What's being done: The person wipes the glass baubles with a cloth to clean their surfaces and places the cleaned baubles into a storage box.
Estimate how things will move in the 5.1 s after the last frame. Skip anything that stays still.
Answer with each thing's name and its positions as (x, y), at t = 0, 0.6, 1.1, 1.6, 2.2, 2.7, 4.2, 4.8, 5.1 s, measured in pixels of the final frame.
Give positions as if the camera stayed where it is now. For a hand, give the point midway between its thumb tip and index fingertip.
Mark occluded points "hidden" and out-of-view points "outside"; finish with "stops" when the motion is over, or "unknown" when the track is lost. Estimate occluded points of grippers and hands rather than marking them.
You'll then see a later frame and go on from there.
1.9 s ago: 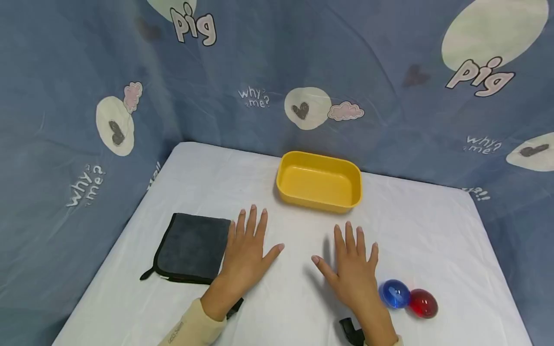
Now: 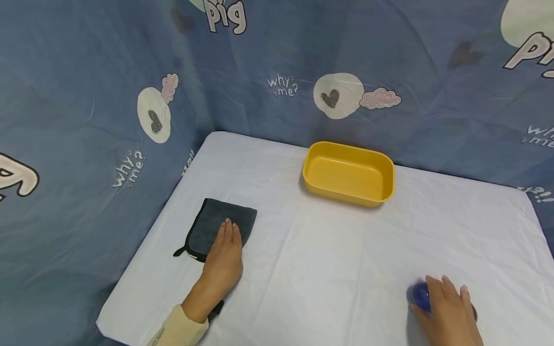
dark gray cleaning cloth: (219, 229) (274, 228) (314, 239) (311, 223) (309, 222) (309, 225) (308, 223) (307, 227) (304, 224)
blue glass ball: (423, 296) (395, 267) (341, 239) (335, 223) (321, 229) (321, 229) (318, 226) (320, 234) (316, 228)
left hand: (226, 237) (259, 218) (293, 215) (305, 216) (306, 212) (307, 213) (305, 212) (307, 216) (303, 211)
right hand: (409, 292) (381, 259) (329, 232) (323, 213) (309, 224) (313, 219) (310, 226) (316, 228) (310, 224)

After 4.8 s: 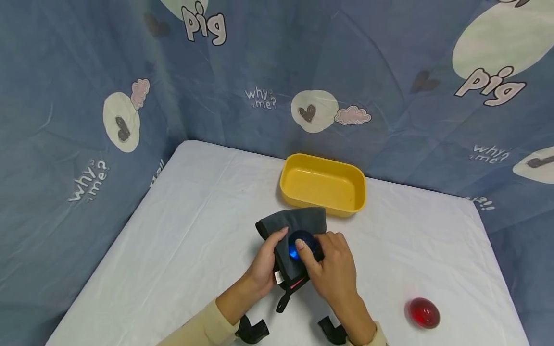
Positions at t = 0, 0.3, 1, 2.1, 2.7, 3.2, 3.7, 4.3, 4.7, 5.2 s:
right hand: (297, 240) (290, 236) (292, 236) (292, 237) (290, 235) (286, 239) (288, 236) (286, 236) (292, 237) (286, 240)

